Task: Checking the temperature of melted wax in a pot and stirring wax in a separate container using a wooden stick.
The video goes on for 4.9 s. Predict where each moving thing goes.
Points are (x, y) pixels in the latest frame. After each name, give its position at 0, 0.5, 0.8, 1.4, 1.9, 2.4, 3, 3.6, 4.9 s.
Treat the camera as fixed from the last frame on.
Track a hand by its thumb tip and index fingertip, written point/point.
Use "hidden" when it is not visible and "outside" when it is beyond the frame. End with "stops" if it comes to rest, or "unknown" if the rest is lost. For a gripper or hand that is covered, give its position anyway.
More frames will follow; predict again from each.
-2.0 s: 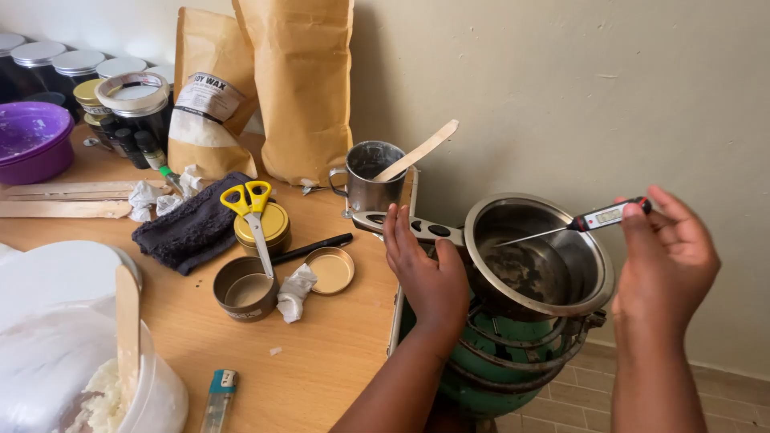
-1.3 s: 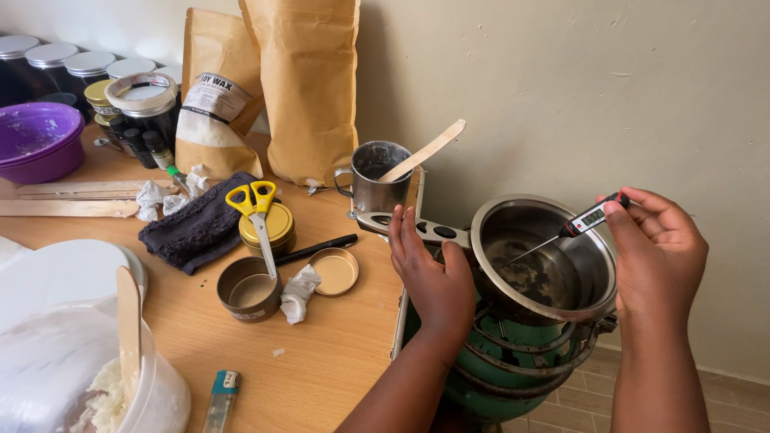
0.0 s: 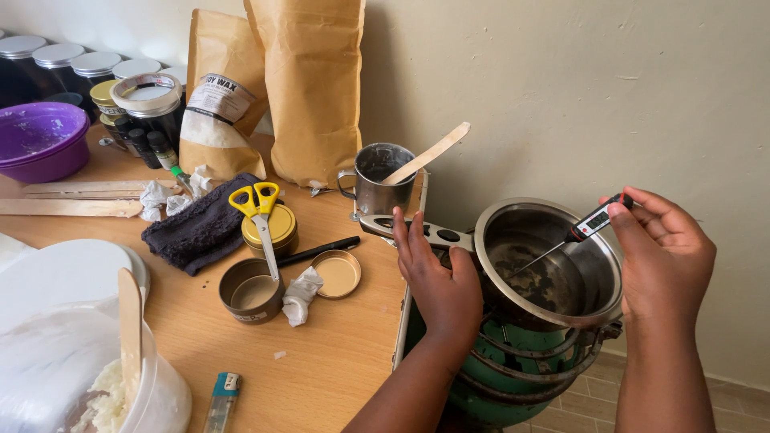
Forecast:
left hand: (447, 254)/(422, 214) (449, 253)/(414, 213) (438, 249)/(397, 217) (422, 219)/(420, 226) (415, 217)/(424, 227) (415, 219)/(426, 230) stops

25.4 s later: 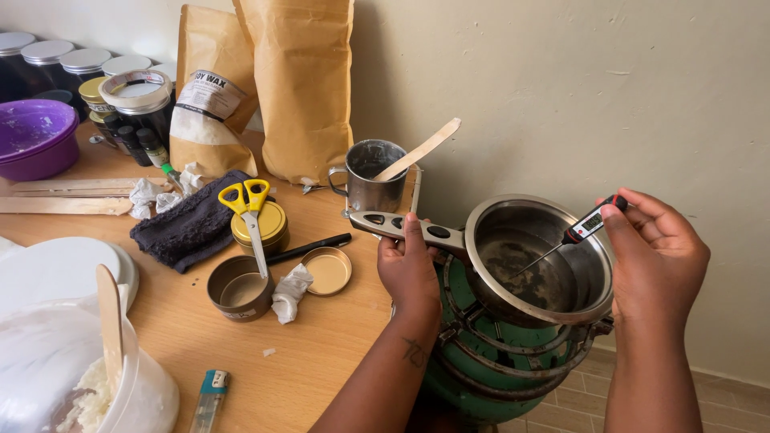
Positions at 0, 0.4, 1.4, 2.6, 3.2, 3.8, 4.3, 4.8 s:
digital probe thermometer: (582, 226) (581, 227) (583, 226) (581, 228) (635, 235) (513, 301) (410, 307) (341, 259)
left hand: (408, 217)/(417, 237) (407, 217)/(417, 235) (408, 217)/(417, 237) (407, 217)/(417, 237) (389, 229)/(402, 228) (381, 308)/(377, 292) (356, 335)/(342, 301) (285, 331)/(286, 284)
right hand: (608, 207)/(621, 191) (606, 208)/(618, 192) (607, 208)/(619, 192) (606, 209)/(620, 193) (679, 226)/(719, 219) (546, 328)/(556, 323) (432, 324)/(446, 331) (348, 291)/(357, 258)

